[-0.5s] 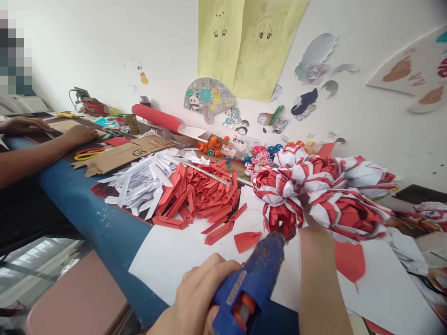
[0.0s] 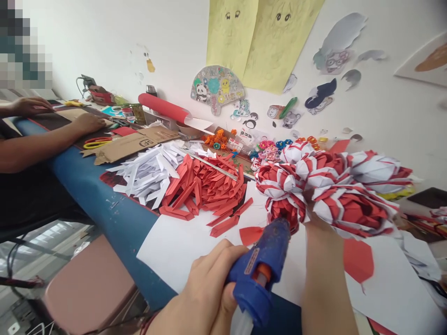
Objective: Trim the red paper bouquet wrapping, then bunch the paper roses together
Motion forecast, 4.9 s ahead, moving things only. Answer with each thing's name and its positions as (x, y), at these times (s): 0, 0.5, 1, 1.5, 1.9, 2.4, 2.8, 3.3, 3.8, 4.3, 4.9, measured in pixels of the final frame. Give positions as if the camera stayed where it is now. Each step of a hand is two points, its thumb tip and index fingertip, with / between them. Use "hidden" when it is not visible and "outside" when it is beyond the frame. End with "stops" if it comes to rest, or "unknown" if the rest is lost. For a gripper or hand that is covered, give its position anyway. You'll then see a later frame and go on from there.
blue hot glue gun: (262, 265) (244, 228) (234, 220) (233, 217) (233, 216) (232, 213) (233, 216) (232, 214) (232, 214) (231, 214) (248, 259)
bunch of red and white paper roses: hidden (313, 176) (311, 173) (310, 172) (308, 171) (308, 170) (309, 170) (309, 170) (308, 169) (308, 169) (342, 169)
left hand: (244, 280)/(252, 258) (224, 252)/(238, 254) (217, 236)/(227, 266) (217, 232)/(238, 242) (218, 230)/(237, 245) (219, 226)/(237, 241) (220, 230)/(239, 233) (220, 228)/(237, 236) (219, 228)/(236, 239) (216, 222)/(241, 235) (227, 279)/(238, 248)

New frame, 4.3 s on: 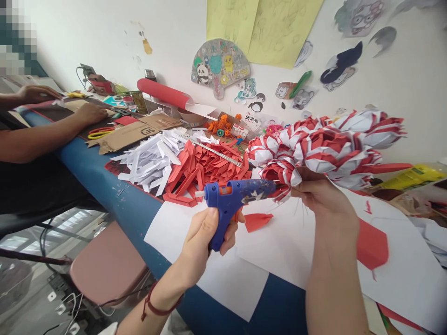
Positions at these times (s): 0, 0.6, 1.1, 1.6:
blue hot glue gun: (233, 198) (251, 244) (252, 245) (251, 239)
bunch of red and white paper roses: (321, 149) (363, 147) (392, 146) (387, 145)
left hand: (216, 207)/(243, 220) (228, 263)/(241, 233) (237, 244)/(248, 234) (235, 231)/(250, 227)
right hand: (288, 182)/(300, 182) (313, 174)/(322, 175) (332, 170)/(339, 174) (332, 165)/(334, 175)

